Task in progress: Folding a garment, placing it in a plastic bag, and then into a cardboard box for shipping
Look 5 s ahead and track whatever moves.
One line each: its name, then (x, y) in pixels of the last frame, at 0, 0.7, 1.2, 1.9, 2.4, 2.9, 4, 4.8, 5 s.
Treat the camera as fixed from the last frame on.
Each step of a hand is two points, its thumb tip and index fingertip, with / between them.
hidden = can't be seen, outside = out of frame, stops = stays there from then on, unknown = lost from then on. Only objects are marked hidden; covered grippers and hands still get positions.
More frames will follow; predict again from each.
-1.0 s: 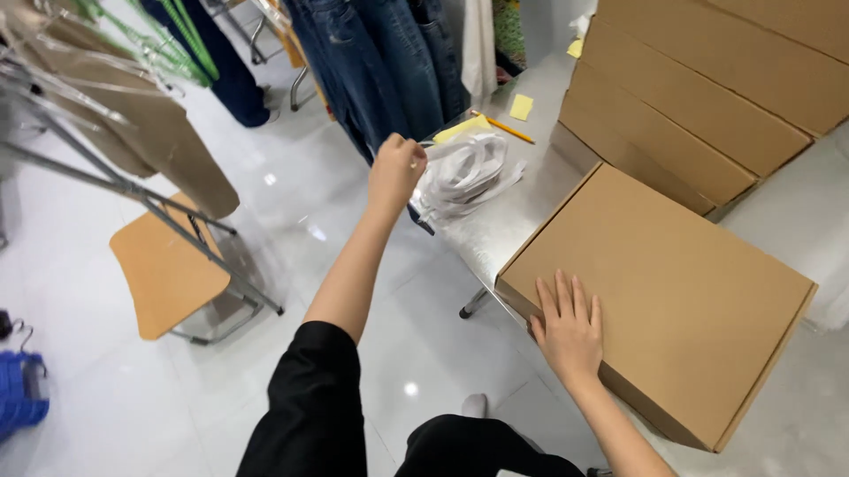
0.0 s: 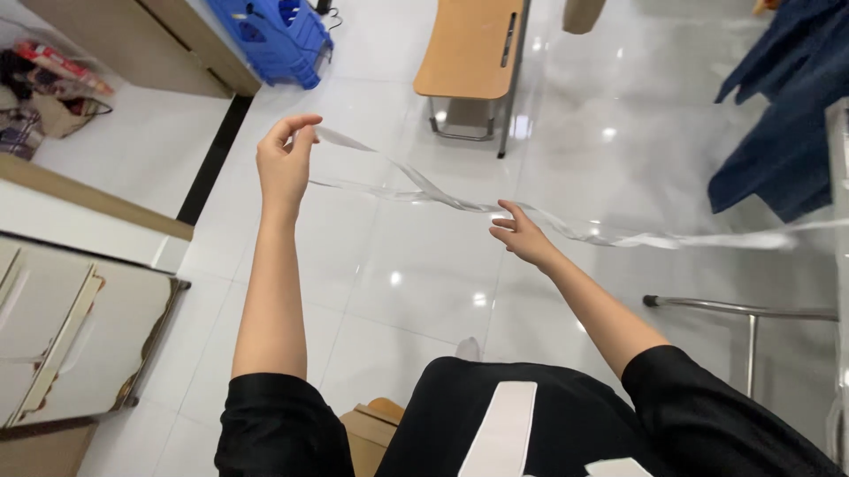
white ribbon strip: (471, 207) (346, 186) (363, 180) (436, 177) (472, 200) (710, 332) outside outside outside
left hand: (309, 131)/(319, 119) (324, 185)/(336, 173) (286, 204)/(281, 214) (294, 201)/(295, 193) (451, 205)/(449, 221) (635, 263)/(615, 261) outside outside outside
right hand: (492, 230)/(502, 201) (343, 153)/(353, 184) (439, 146)/(453, 154) (442, 160)/(452, 166) (497, 189)/(514, 207) (806, 398)/(827, 453) outside outside outside

